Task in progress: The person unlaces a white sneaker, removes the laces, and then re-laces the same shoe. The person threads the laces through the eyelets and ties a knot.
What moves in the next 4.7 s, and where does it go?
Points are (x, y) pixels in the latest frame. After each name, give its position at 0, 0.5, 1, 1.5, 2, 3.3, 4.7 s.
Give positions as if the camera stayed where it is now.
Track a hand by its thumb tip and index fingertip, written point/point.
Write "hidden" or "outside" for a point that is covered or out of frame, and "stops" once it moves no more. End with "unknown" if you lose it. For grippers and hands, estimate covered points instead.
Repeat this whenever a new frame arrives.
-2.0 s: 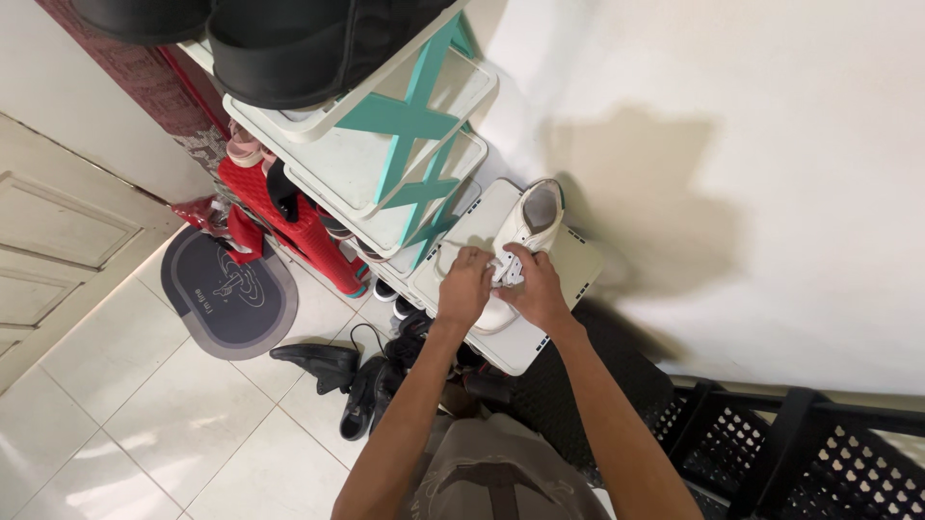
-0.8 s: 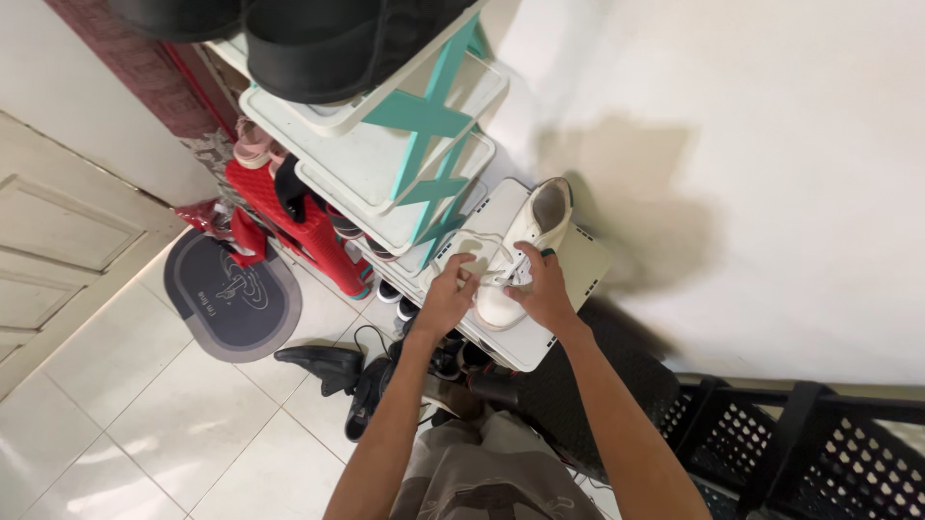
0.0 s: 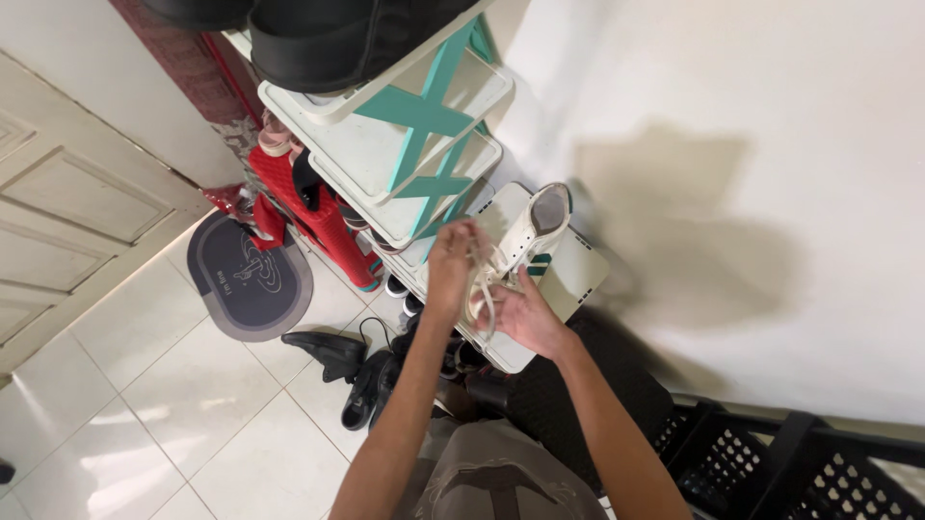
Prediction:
white shoelace: (484, 283) (512, 283) (505, 277) (524, 277) (515, 286) (509, 280) (521, 280)
left hand: (463, 229)/(476, 226) (500, 263)/(494, 282) (454, 257)/(453, 255) (531, 267)/(531, 272) (499, 259)/(485, 285) (497, 269)/(495, 264) (517, 270)/(519, 274)
right hand: (515, 273)/(476, 301) (542, 283)/(537, 293) (552, 283)/(563, 309) (555, 265)/(545, 289) (537, 279)/(538, 300) (524, 289)/(523, 294) (540, 268)/(549, 233)

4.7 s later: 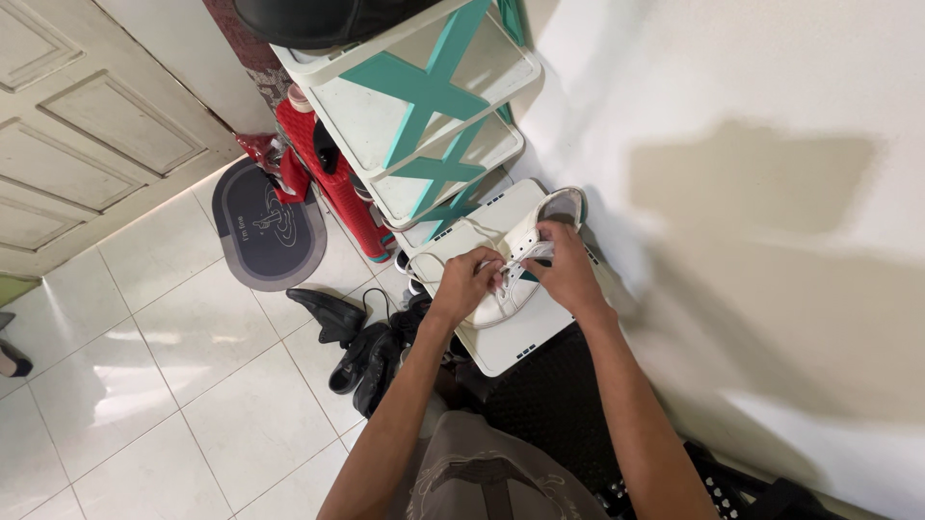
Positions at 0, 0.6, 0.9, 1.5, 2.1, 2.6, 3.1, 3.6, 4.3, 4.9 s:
white sneaker with green stripes: (522, 257) (522, 260) (522, 261) (522, 256) (528, 253) (508, 256) (513, 247) (504, 247) stops
white shoelace: (503, 273) (508, 276) (508, 282) (502, 275) (508, 264) (483, 263) (480, 255) (472, 258) stops
left hand: (500, 262)/(502, 267) (506, 267)/(504, 264) (508, 271)/(510, 267) (503, 271)/(504, 273) (497, 273)/(512, 255) (479, 301)/(476, 266) (477, 302)/(475, 265) (463, 310)/(472, 269) (464, 313)/(473, 268) (474, 319)/(472, 276)
right hand: (525, 264)/(540, 229) (523, 283)/(531, 268) (523, 285)/(532, 270) (521, 279)/(531, 266) (532, 275)/(533, 252) (515, 281)/(525, 275) (520, 289)/(522, 296) (577, 273)/(573, 282) (527, 302)/(530, 302) (501, 271)/(521, 260)

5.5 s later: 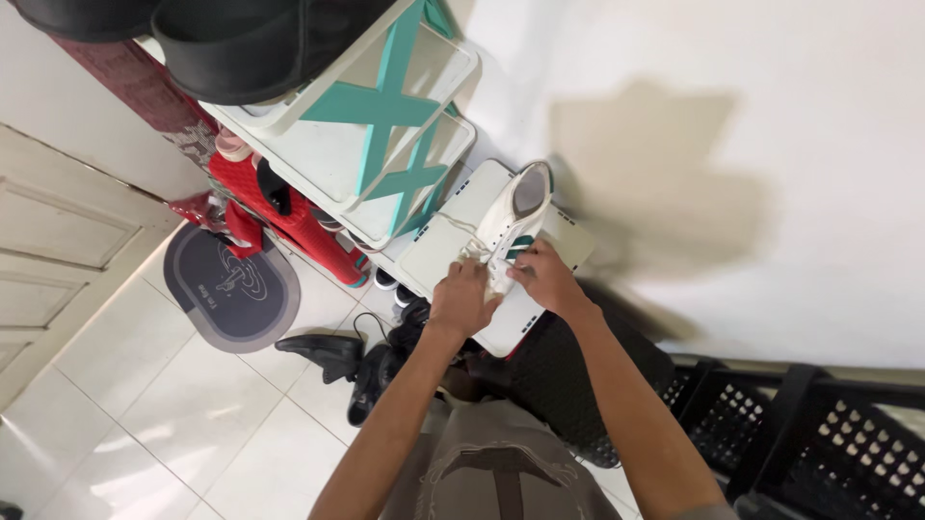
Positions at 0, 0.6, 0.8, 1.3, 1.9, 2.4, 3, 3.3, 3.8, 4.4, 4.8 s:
white shoelace: (483, 251) (525, 258) (532, 276) (510, 251) (505, 272) (500, 259) (497, 266) (501, 269) (506, 267) (494, 254) (482, 250)
left hand: (499, 302)/(481, 273) (505, 302)/(489, 275) (508, 282)/(480, 271) (510, 256)/(501, 225) (504, 240)/(500, 206) (489, 250)/(485, 247) (489, 249)/(486, 247) (491, 249)/(490, 243) (491, 241)/(485, 239) (487, 252)/(482, 237) (428, 240)/(414, 223)
right hand: (510, 275)/(518, 268) (574, 264)/(585, 264) (579, 251)/(594, 261) (532, 229)/(524, 238) (538, 239)/(537, 249) (502, 249)/(504, 242) (499, 249)/(501, 244) (500, 246)/(502, 242) (500, 250)/(511, 221) (496, 258)/(505, 225) (499, 262)/(510, 228)

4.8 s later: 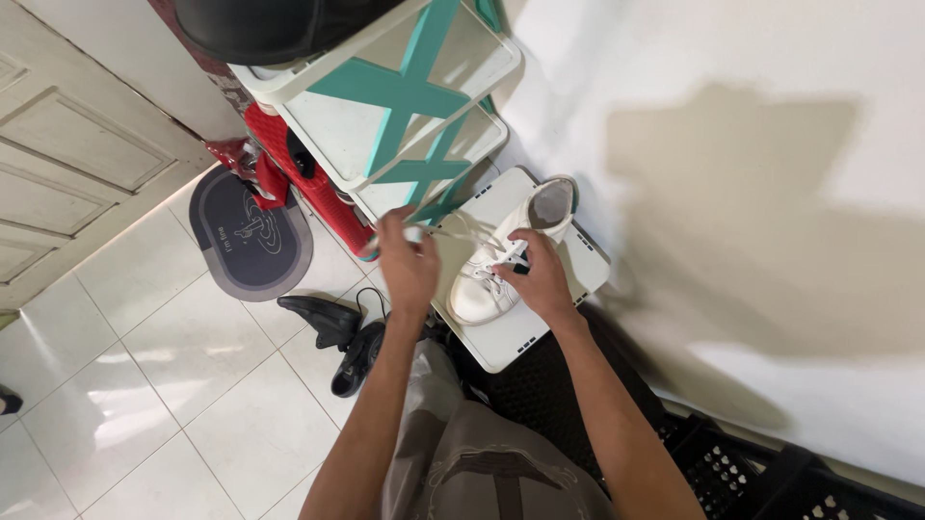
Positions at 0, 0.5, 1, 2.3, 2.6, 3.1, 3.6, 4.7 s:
white shoelace: (477, 254) (477, 251) (479, 257) (489, 265) (492, 272) (472, 255) (487, 258) (502, 229)
left hand: (424, 235)/(413, 215) (436, 223)/(435, 227) (451, 217)/(448, 214) (477, 232)/(486, 211) (445, 211)/(446, 194) (519, 281)/(517, 262) (534, 295)/(535, 269) (520, 265)/(514, 244)
right hand: (493, 269)/(511, 237) (497, 273)/(512, 240) (497, 270)/(510, 242) (547, 231)/(510, 246) (511, 268)/(490, 275) (565, 252)/(551, 232) (572, 260)/(597, 250) (527, 209)/(521, 200)

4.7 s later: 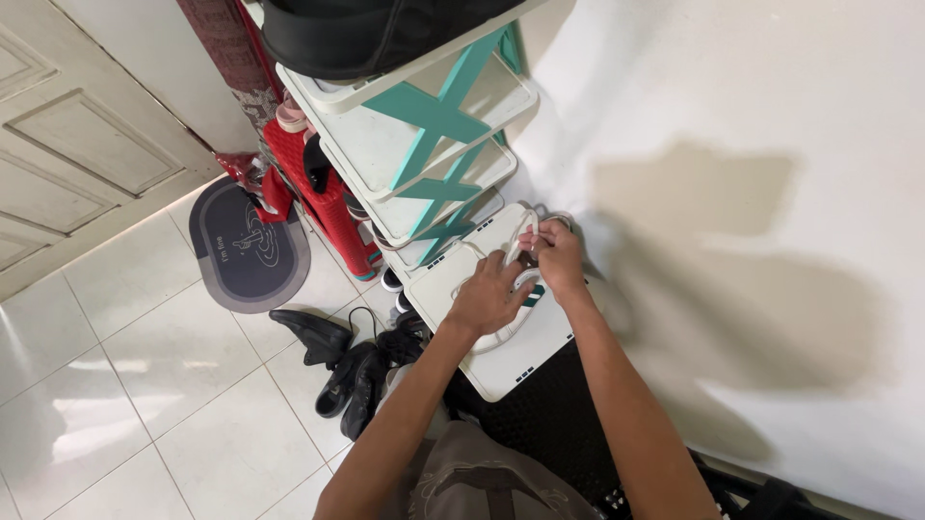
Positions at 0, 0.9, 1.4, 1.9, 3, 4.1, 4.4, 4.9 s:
white shoelace: (510, 254) (491, 275) (491, 275) (492, 274) (503, 275) (495, 270) (497, 281) (500, 305)
left hand: (527, 288)/(522, 268) (494, 300)/(494, 285) (497, 299)/(495, 284) (502, 298)/(499, 280) (502, 293)/(486, 270) (492, 300)/(477, 264) (493, 312)/(483, 277) (484, 295)/(481, 274)
right hand: (535, 238)/(530, 229) (501, 272)/(506, 264) (503, 274)/(507, 264) (502, 283)/(504, 276) (613, 268)/(605, 275) (527, 296)/(555, 281) (512, 289)/(513, 291) (577, 298)/(577, 303)

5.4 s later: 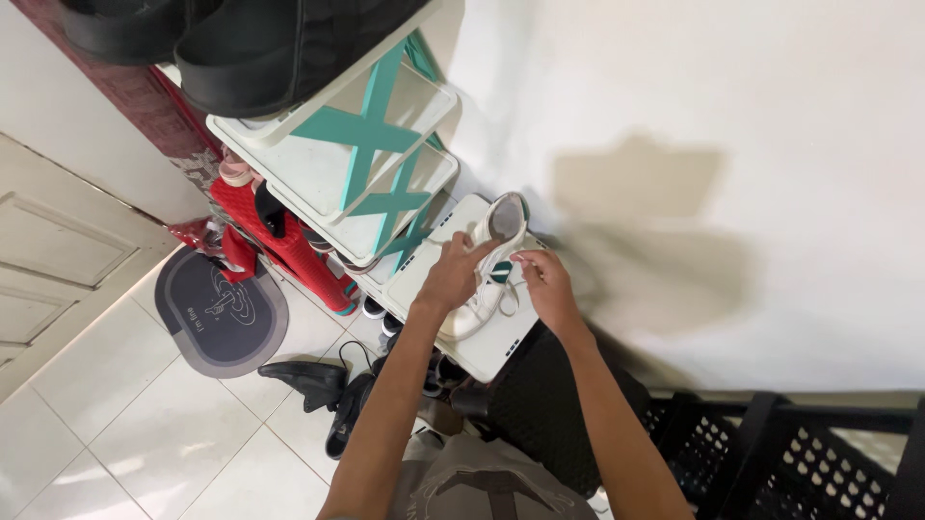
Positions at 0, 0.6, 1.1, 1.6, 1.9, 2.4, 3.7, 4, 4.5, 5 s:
white shoelace: (500, 292) (481, 285) (464, 276) (467, 266) (459, 258) (476, 275) (462, 263) (466, 257) (465, 269) (469, 261)
left hand: (471, 275)/(496, 242) (469, 266)/(464, 259) (461, 264)/(457, 258) (461, 260)/(458, 258) (426, 225)/(430, 228) (472, 266)/(473, 253) (438, 247)/(431, 249) (470, 277)/(472, 259) (434, 246)/(437, 234) (435, 195)/(439, 198)
right hand: (522, 261)/(514, 257) (496, 265)/(498, 259) (471, 263)/(471, 254) (470, 264)/(480, 235) (473, 271)/(483, 232) (479, 291)/(488, 238) (483, 290)/(491, 240) (481, 287)/(504, 228) (493, 283)/(496, 241) (487, 284)/(474, 279)

